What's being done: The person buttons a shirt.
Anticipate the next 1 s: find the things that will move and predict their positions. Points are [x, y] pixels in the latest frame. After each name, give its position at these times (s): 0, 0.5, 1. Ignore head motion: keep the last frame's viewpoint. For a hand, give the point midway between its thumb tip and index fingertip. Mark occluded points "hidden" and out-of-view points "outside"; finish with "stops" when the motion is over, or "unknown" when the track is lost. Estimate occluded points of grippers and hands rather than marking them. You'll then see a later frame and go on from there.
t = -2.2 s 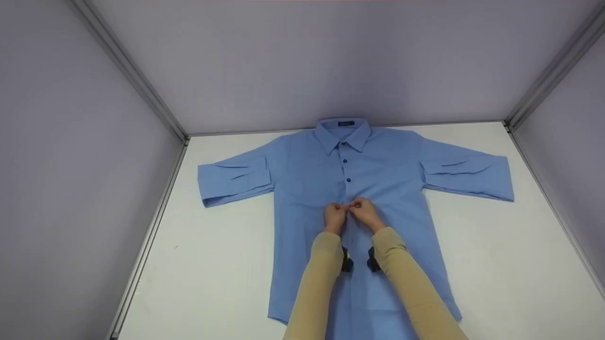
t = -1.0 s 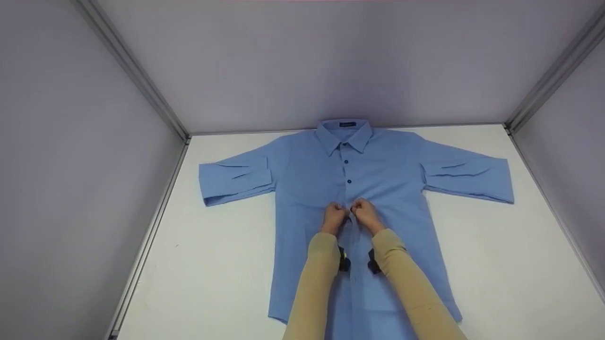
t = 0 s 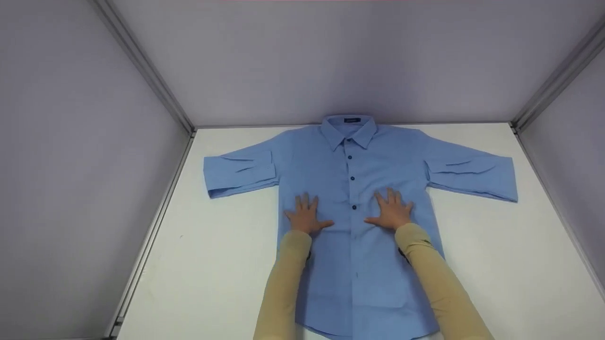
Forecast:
left hand: [323, 210] [295, 212] unknown
right hand: [371, 206] [411, 209] unknown

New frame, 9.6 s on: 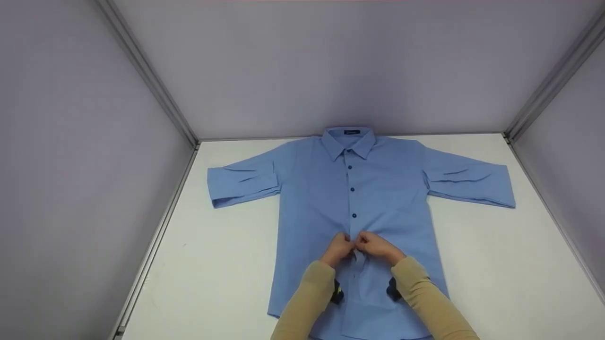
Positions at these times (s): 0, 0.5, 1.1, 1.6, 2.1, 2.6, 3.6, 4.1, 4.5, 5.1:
left hand: [349, 244] [351, 244] [352, 243] [350, 242] [349, 243] [349, 244] [349, 246] [350, 256] [348, 269] [352, 282]
right hand: [357, 245] [356, 243] [356, 242] [356, 243] [357, 243] [356, 243] [358, 245] [356, 249] [361, 265] [362, 277]

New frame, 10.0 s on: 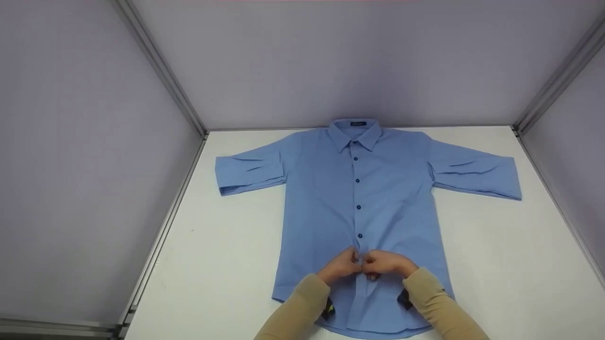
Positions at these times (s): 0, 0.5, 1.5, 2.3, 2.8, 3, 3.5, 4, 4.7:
left hand: [359, 265] [356, 265] [358, 261] [364, 298] [354, 314] [342, 308] [294, 252] [293, 249] unknown
right hand: [366, 272] [365, 272] [365, 273] [369, 275] [391, 269] [411, 262] [437, 240] [443, 226] unknown

